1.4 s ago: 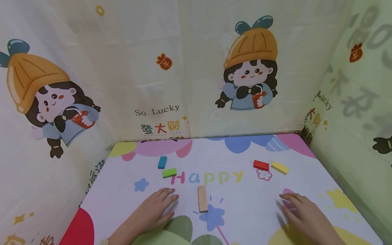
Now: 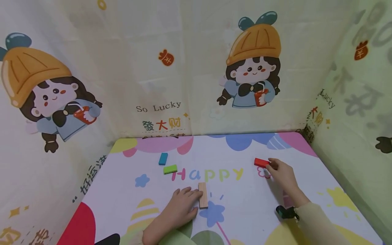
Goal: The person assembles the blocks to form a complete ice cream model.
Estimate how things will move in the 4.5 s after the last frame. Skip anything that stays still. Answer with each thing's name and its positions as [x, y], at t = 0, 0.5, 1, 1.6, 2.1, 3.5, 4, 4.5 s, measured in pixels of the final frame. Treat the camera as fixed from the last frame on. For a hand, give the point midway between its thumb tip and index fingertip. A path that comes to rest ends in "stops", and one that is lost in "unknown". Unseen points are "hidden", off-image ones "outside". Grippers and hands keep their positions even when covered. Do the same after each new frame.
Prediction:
long plain wooden block: [203, 195] [205, 197] [211, 199] [218, 202] stops
red block: [262, 163] [257, 164] [246, 167] [230, 173] [221, 179] [219, 184] stops
left hand: [200, 203] [202, 204] [208, 208] [218, 212] stops
right hand: [269, 165] [264, 167] [254, 169] [237, 175] [227, 180] [233, 184] [267, 182] [295, 174]

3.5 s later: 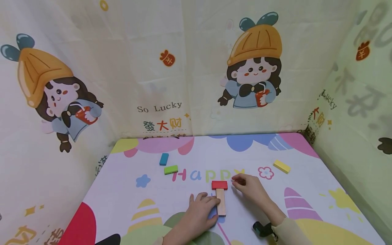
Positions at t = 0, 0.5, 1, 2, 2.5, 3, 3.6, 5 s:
yellow block: [282, 166] [282, 166] [282, 166] [274, 165] [255, 165] [240, 168] [226, 172] [219, 178]
right hand: [234, 184] [268, 183] [296, 175] [284, 168] [263, 167] [247, 170] [233, 173] [225, 181]

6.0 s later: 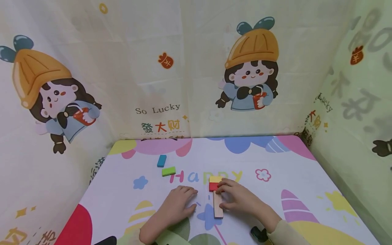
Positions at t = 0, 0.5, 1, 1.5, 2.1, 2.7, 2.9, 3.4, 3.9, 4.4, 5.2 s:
green block: [168, 171] [168, 171] [168, 171] [169, 171] [170, 171] [172, 170] [173, 170] [179, 170] [184, 170] [190, 170] [198, 170]
left hand: [197, 202] [175, 179] [166, 172] [166, 174] [167, 174] [169, 174] [171, 174] [176, 173] [182, 173] [188, 173] [196, 171]

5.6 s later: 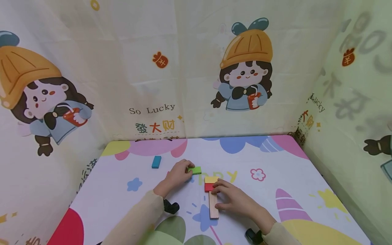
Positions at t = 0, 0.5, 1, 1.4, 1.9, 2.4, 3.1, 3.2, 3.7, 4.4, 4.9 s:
green block: [195, 171] [201, 171] [208, 172] [212, 172] stops
left hand: [193, 172] [199, 172] [205, 172] [209, 174] [211, 175] [208, 174] [187, 168] [184, 167] [165, 159] [155, 161] [156, 161]

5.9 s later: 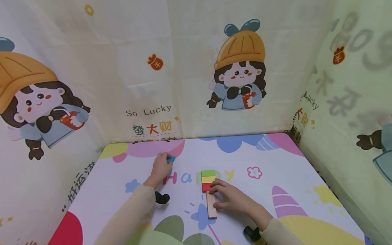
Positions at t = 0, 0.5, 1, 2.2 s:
blue block: [171, 159] [180, 160] [188, 160] [202, 163]
left hand: [170, 161] [179, 160] [186, 161] [201, 163]

